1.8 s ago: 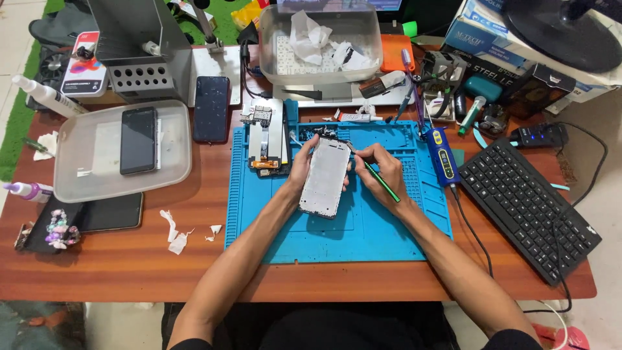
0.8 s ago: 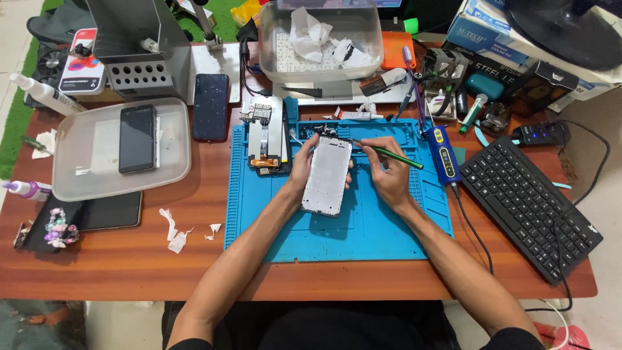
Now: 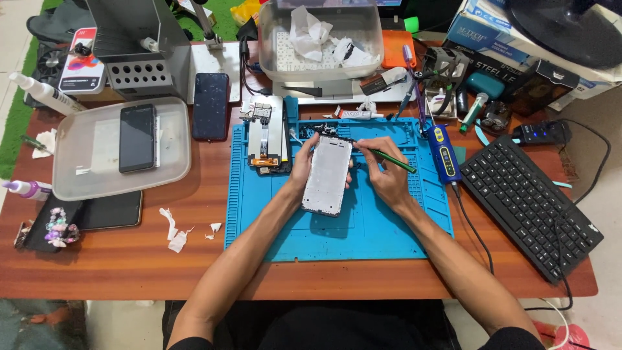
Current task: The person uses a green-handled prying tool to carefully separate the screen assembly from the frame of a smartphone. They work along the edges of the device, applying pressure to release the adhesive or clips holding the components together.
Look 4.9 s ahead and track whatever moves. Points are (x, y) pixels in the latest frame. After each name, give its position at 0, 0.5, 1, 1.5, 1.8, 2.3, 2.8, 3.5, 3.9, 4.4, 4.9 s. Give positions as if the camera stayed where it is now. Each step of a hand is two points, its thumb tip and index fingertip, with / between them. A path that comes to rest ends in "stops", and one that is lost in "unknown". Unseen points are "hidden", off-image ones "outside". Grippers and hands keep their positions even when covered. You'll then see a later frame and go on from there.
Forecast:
opened smartphone frame: (327, 175) (324, 175) (324, 175) (325, 176) (326, 175) (334, 184) (334, 184) (334, 185) (334, 186) (333, 184) (330, 174)
green-handled prying tool: (386, 157) (394, 151) (394, 154) (399, 156) (398, 155) (367, 169) (369, 170) (370, 169) (368, 167) (370, 168) (390, 171)
left hand: (316, 132)/(351, 152) (317, 132)/(351, 157) (318, 132)/(350, 153) (318, 134)/(351, 152) (320, 132)/(354, 154) (336, 142)/(360, 167) (343, 145)/(362, 169) (344, 142)/(363, 167) (343, 147)/(361, 178) (333, 134)/(361, 173) (318, 130)/(356, 153)
right hand: (362, 146)/(358, 142) (365, 144)/(358, 140) (369, 146)/(373, 145) (374, 143)/(375, 139) (373, 144)/(371, 138) (351, 156)/(356, 148) (356, 149)/(359, 152) (357, 150)/(358, 153) (358, 154)/(361, 156) (360, 151)/(364, 155) (374, 143)/(370, 160)

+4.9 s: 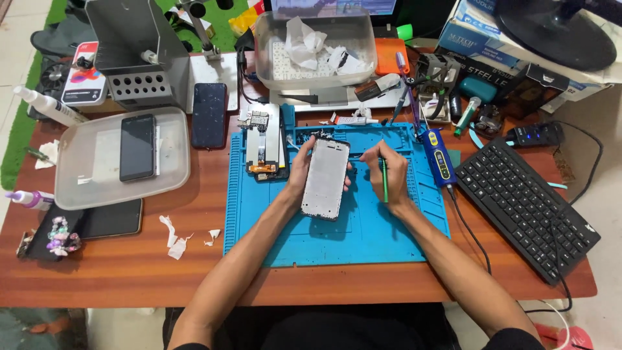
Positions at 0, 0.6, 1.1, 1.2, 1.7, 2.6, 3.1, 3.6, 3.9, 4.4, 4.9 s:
green-handled prying tool: (384, 175) (381, 176) (372, 177) (373, 178) (374, 183) (369, 181) stops
left hand: (312, 136)/(350, 158) (306, 133)/(345, 149) (307, 135)/(343, 150) (307, 135)/(343, 150) (307, 135)/(341, 147) (306, 133)/(350, 156) (307, 132)/(352, 161) (309, 137)/(350, 156) (306, 135)/(341, 134) stops
right hand: (367, 147)/(364, 164) (361, 155)/(361, 153) (354, 160)/(355, 155) (354, 160)/(355, 153) (352, 163)/(350, 160) stops

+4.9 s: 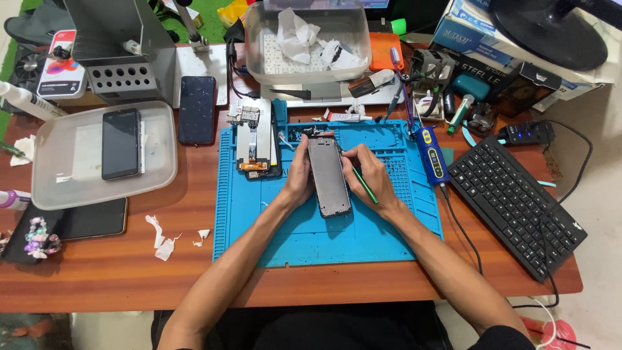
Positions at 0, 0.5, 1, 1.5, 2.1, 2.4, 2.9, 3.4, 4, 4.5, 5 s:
left hand: (303, 135)/(333, 129) (303, 136)/(334, 134) (302, 135)/(333, 139) (298, 138)/(328, 135) (300, 137)/(331, 141) (300, 140)/(332, 140) (301, 141)/(331, 138) (300, 138)/(330, 141) (304, 140)/(333, 135) (303, 141)/(334, 144) (301, 138)/(334, 141)

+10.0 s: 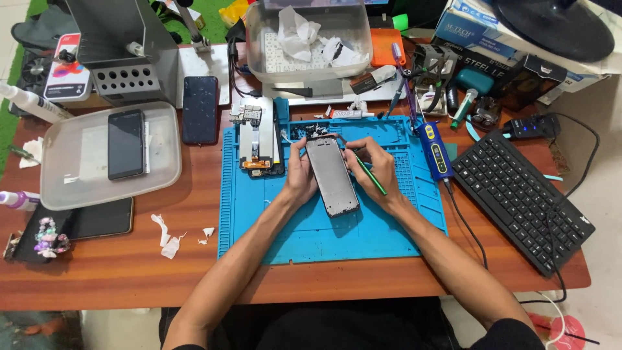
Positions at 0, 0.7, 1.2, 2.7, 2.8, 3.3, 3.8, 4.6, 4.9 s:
green-handled prying tool: (366, 171) (364, 174) (365, 173) (361, 181) (360, 180) (360, 179) (363, 178) (380, 150) (373, 157)
right hand: (348, 152)/(348, 149) (345, 156)/(347, 154) (343, 154)/(343, 152) (342, 159)/(344, 158) (342, 159)/(343, 158) (342, 160)/(343, 159) (341, 159)/(343, 159) (356, 143)/(350, 136) (352, 149)/(347, 143)

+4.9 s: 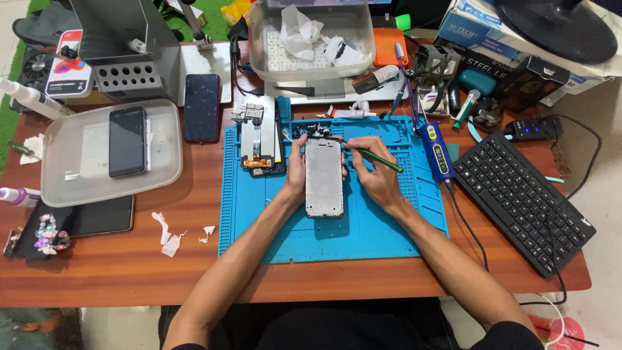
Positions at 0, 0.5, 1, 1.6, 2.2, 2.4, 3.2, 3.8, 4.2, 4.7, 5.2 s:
opened smartphone frame: (324, 177) (324, 177) (322, 178) (319, 178) (320, 179) (320, 181) (321, 190) (320, 195) (319, 198) (319, 201) (324, 204)
green-handled prying tool: (375, 157) (375, 159) (377, 158) (386, 144) (383, 150) (381, 151) (376, 155) (380, 143) (381, 140) (382, 136) (371, 166)
left hand: (305, 134)/(344, 139) (306, 134)/(345, 139) (305, 134)/(345, 144) (305, 134)/(343, 149) (306, 135)/(344, 150) (307, 135)/(345, 151) (311, 132)/(356, 169) (320, 134)/(357, 181) (321, 136)/(358, 184) (322, 137)/(359, 195) (330, 140)/(356, 179)
right hand: (354, 149)/(349, 142) (354, 151)/(348, 146) (353, 148)/(347, 145) (358, 142)/(352, 137) (356, 146)/(353, 141) (354, 147)/(349, 140) (348, 152)/(345, 146) (351, 150)/(346, 143) (350, 150)/(346, 144) (357, 147)/(350, 146) (339, 165)/(341, 155)

